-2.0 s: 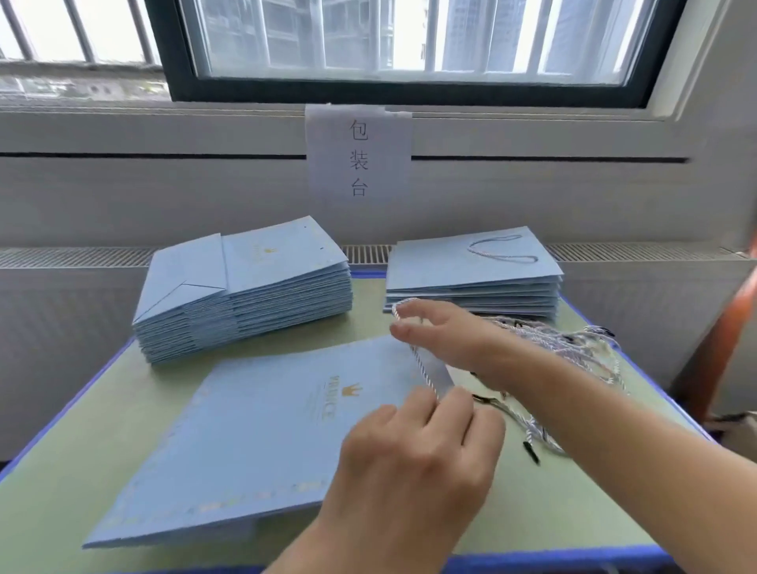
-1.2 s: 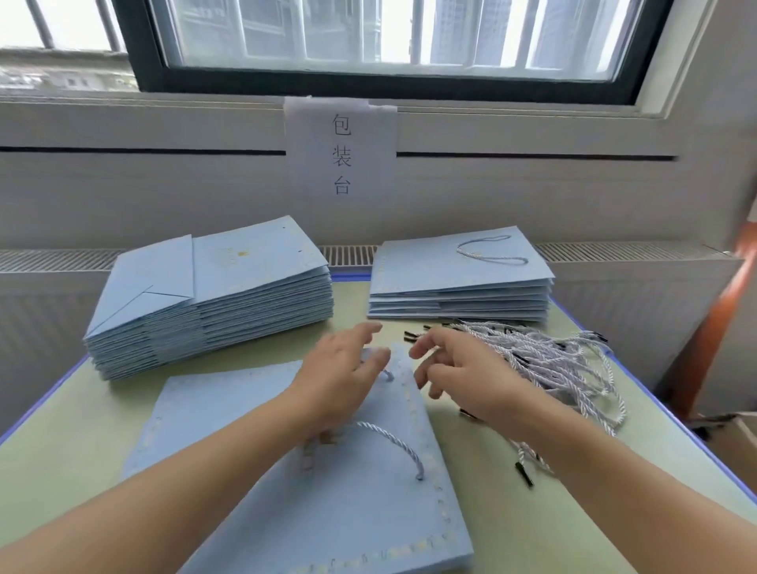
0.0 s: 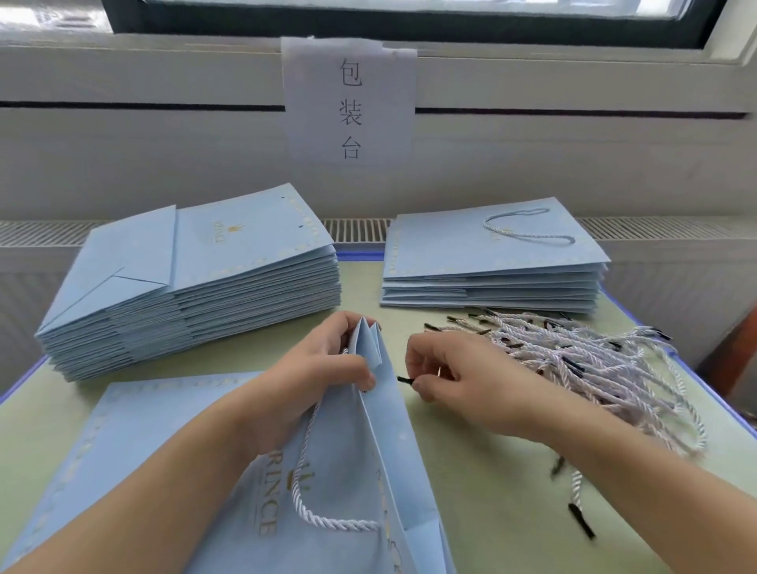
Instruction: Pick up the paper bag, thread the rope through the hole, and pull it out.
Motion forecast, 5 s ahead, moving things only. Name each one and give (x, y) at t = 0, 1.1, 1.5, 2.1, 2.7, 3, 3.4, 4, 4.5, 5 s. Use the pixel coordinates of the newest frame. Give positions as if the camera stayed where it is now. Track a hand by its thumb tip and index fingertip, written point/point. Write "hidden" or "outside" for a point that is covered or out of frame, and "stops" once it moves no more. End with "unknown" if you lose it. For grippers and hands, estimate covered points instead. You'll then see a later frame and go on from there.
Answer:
light blue paper bag: (254, 479) (258, 483) (265, 483) (256, 483) (257, 478) (263, 479) (258, 479) (250, 471) (251, 464) (251, 461)
white twisted rope with black tips: (479, 408) (449, 414) (447, 411) (447, 407) (515, 310) (557, 269) (538, 331) (422, 395) (430, 399) (419, 410)
left hand: (373, 394)/(393, 339) (362, 392)/(394, 329) (363, 383)/(395, 330) (371, 385)/(392, 336) (370, 391)/(395, 340) (371, 392)/(398, 341) (364, 384)/(391, 332) (326, 369)/(366, 310) (337, 375)/(365, 312) (338, 369)/(363, 303)
right hand: (415, 375)/(414, 384) (370, 388)/(362, 385) (352, 384)/(364, 388) (371, 379)/(374, 378) (550, 289)/(528, 294) (635, 229)/(593, 222) (611, 228)/(591, 244) (378, 469)/(381, 479) (372, 464)/(336, 466) (405, 468)/(391, 427)

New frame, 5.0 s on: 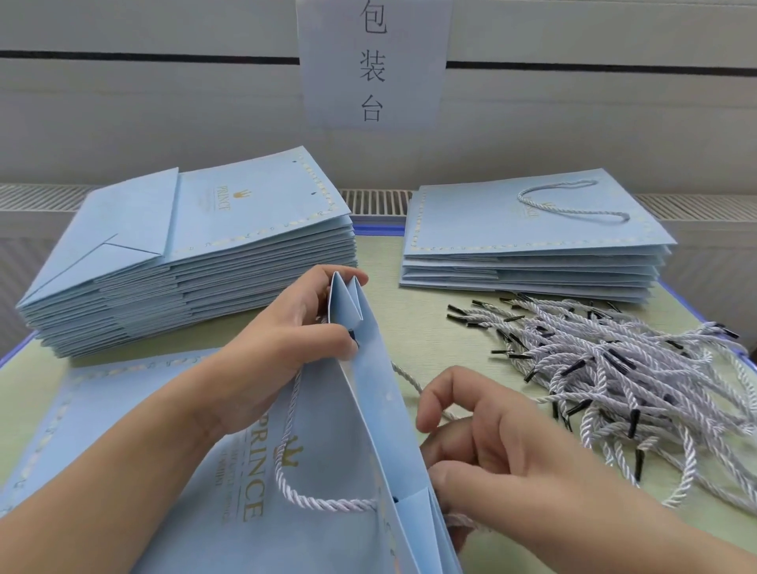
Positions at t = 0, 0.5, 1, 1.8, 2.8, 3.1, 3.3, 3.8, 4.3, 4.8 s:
light blue paper bag: (248, 464) (257, 474) (254, 474) (245, 471) (368, 483) (376, 496) (375, 528) (364, 543) outside outside
white twisted rope with black tips: (450, 417) (474, 477) (493, 413) (460, 397) hidden hidden hidden hidden hidden hidden
left hand: (352, 362)/(383, 284) (358, 385)/(392, 307) (359, 373)/(393, 307) (360, 367)/(388, 302) (298, 187)/(274, 218) (262, 284)/(244, 272) (313, 336)/(285, 273) (348, 369)/(317, 315) (392, 491)/(364, 398) (290, 371)/(241, 305)
right hand: (431, 487)/(414, 434) (397, 499)/(386, 504) (380, 505)/(363, 494) (416, 466)/(427, 414) (621, 179)/(463, 221) (446, 327)/(447, 280) (431, 312)/(450, 257) (359, 354)/(385, 305) (390, 410)/(419, 345) (417, 362)/(450, 317)

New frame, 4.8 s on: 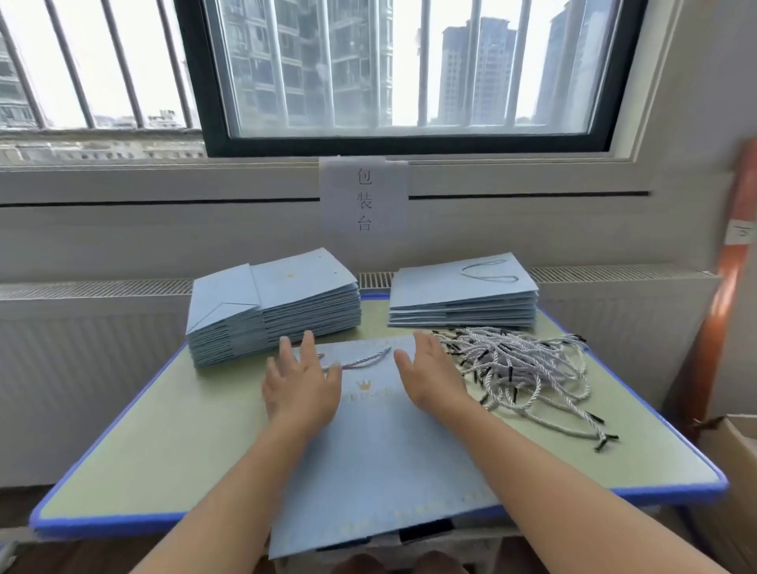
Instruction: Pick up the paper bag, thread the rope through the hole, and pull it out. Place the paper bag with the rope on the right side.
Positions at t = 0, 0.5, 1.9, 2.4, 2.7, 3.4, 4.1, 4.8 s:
light blue paper bag: (376, 438) (390, 414) (459, 274) (450, 277) (462, 274) stops
light blue paper bag: (270, 285) (270, 285) (270, 285) (270, 285) (268, 291) (336, 407) (309, 415) (313, 407)
white twisted rope with black tips: hidden hidden hidden hidden hidden hidden (491, 379) (453, 383)
left hand: (332, 357)/(303, 328) (341, 333)/(316, 292) (402, 292)/(406, 290) (375, 288)/(366, 258) (301, 322)/(308, 298) (402, 338)/(383, 299) (397, 348)/(385, 343) (369, 353)/(385, 335)
right hand: (397, 350)/(415, 332) (403, 290)/(419, 297) (520, 268)/(516, 269) (499, 255)/(502, 247) (413, 275)/(413, 293) (419, 383)/(411, 369) (444, 363)/(453, 356) (387, 363)/(390, 364)

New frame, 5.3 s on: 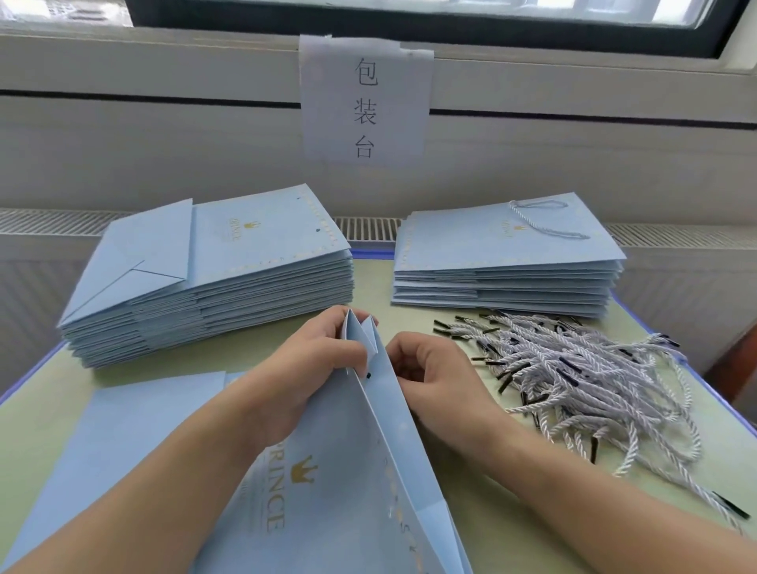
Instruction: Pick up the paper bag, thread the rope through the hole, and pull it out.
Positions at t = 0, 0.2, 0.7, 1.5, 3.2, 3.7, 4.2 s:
white twisted rope with black tips: (515, 411) (440, 409) (462, 408) (449, 392) (443, 406) stops
left hand: (365, 376)/(386, 333) (365, 373)/(385, 331) (357, 359)/(384, 321) (367, 363)/(391, 334) (336, 356)/(370, 319) stops
right hand: (363, 379)/(371, 378) (388, 369)/(391, 350) (356, 384)/(345, 385) (366, 358)/(371, 362) (407, 476)/(393, 477) (428, 491)/(411, 495) (411, 497)/(394, 504)

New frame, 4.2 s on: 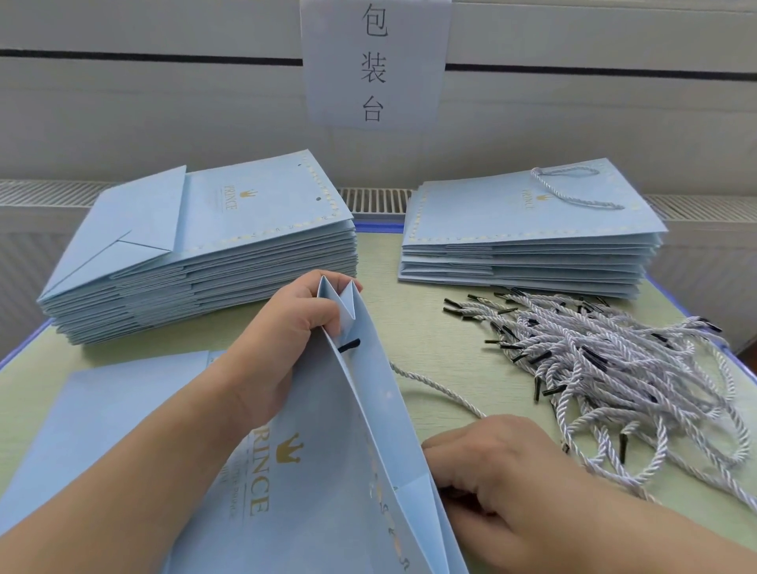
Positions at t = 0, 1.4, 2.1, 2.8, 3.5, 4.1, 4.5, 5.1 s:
light blue paper bag: (248, 458) (247, 454) (246, 455) (249, 460) (247, 462) (240, 456) outside (307, 527)
white twisted rope with black tips: (455, 396) (453, 410) (446, 410) (444, 408) (475, 448) (476, 396) (438, 433) (384, 487)
left hand: (335, 340)/(371, 298) (341, 348)/(377, 270) (329, 353)/(375, 286) (357, 362)/(388, 300) (356, 354)/(385, 299) (365, 283)/(375, 291) unknown
right hand: (413, 494)/(395, 501) (396, 496)/(410, 501) (384, 490)/(360, 493) (380, 499)/(376, 518) (460, 400)/(435, 385) (455, 349)/(457, 357) outside/(365, 11) (282, 406)/(331, 389)

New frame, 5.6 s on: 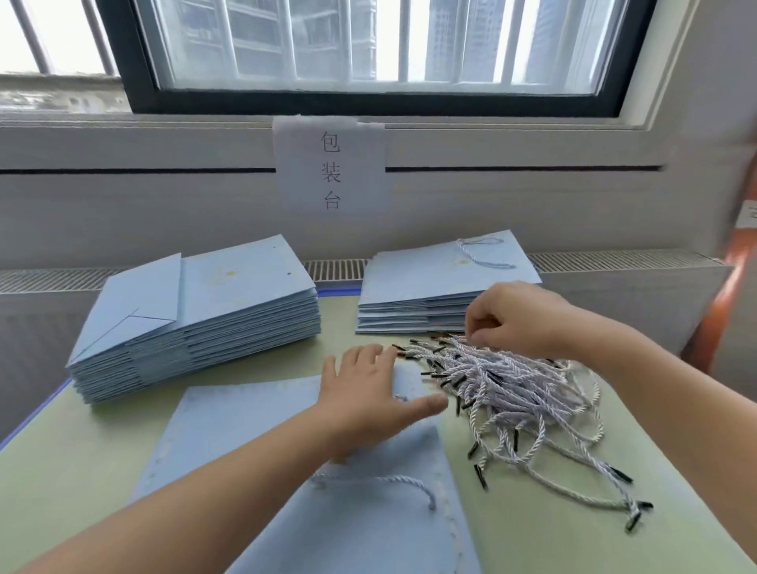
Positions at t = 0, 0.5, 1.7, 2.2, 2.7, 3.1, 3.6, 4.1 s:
light blue paper bag: (313, 479) (257, 461) (263, 473) stops
white twisted rope with black tips: (355, 479) (332, 502) (259, 495) stops
white twisted rope with black tips: hidden (469, 373) (439, 419) (438, 424) (436, 424) (434, 424) (438, 424) (431, 416)
left hand: (438, 393)/(398, 341) (404, 392)/(374, 366) (341, 386)/(358, 359) (340, 383)/(358, 357) (340, 382)/(355, 357) (339, 380)/(357, 357) (339, 381)/(356, 356) (343, 387)/(360, 359)
right hand: (471, 332)/(469, 341) (454, 357)/(471, 355) (366, 396)/(356, 401) (366, 392)/(352, 388) (385, 409)/(355, 422) (376, 394)/(379, 400) (363, 397)/(355, 404) (363, 389)/(364, 383)

